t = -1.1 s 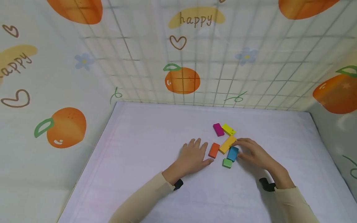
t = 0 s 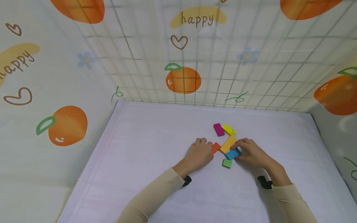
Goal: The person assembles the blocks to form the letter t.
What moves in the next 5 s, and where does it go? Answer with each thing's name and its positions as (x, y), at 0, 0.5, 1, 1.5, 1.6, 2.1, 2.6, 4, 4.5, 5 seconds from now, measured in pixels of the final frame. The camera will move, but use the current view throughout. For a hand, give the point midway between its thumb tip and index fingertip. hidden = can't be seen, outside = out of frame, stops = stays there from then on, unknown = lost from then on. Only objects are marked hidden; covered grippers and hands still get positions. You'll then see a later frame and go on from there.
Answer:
red-orange block: (215, 149) (213, 148) (211, 147) (199, 146) (195, 144) (184, 142) (179, 141) stops
blue block: (233, 154) (233, 154) (236, 153) (233, 152) (231, 152) (220, 147) (206, 143) (192, 144) stops
left hand: (209, 151) (207, 149) (206, 146) (196, 145) (192, 144) (181, 142) (176, 142) stops
right hand: (233, 154) (233, 155) (235, 154) (232, 154) (230, 154) (220, 148) (206, 144) (191, 145) stops

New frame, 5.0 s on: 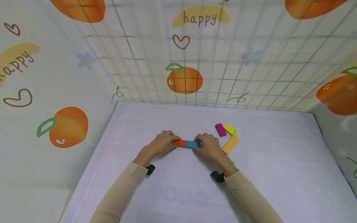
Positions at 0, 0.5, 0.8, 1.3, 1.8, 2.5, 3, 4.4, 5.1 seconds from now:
magenta block: (221, 129) (221, 129) (221, 129) (221, 129) (221, 129) (220, 130) (220, 130) (213, 130) (202, 131)
right hand: (192, 145) (195, 143) (202, 139) (218, 128) (220, 128) (220, 129) (220, 130) (212, 130) (201, 131)

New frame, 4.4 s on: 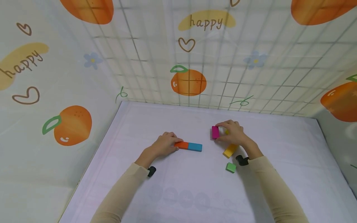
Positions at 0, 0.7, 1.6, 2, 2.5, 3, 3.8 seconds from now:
magenta block: (215, 133) (205, 133) (191, 135) stops
right hand: (215, 133) (204, 134) (190, 135) stops

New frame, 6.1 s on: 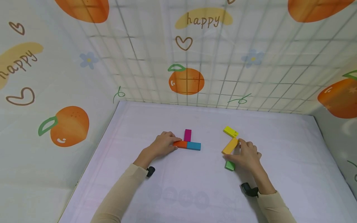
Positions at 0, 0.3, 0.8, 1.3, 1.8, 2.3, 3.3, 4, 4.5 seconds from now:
long amber block: (230, 146) (230, 146) (226, 146) (215, 146) (203, 149) (192, 153) (184, 157) stops
right hand: (230, 147) (230, 148) (227, 147) (215, 148) (203, 150) (192, 153) (184, 157) stops

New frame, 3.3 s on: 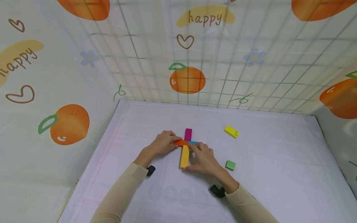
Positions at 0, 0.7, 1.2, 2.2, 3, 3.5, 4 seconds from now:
right hand: (185, 157) (184, 158) (184, 158) (190, 153) (218, 160) (229, 165) (230, 165)

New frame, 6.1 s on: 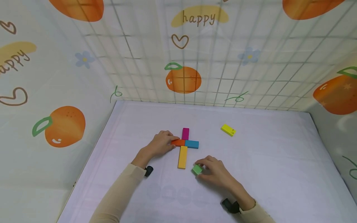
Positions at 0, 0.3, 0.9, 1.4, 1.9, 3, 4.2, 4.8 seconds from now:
small green block: (197, 170) (191, 173) (189, 176) (188, 176) (187, 176) stops
right hand: (195, 170) (189, 173) (187, 176) (187, 175) (187, 177) (188, 173) (228, 132) (231, 131)

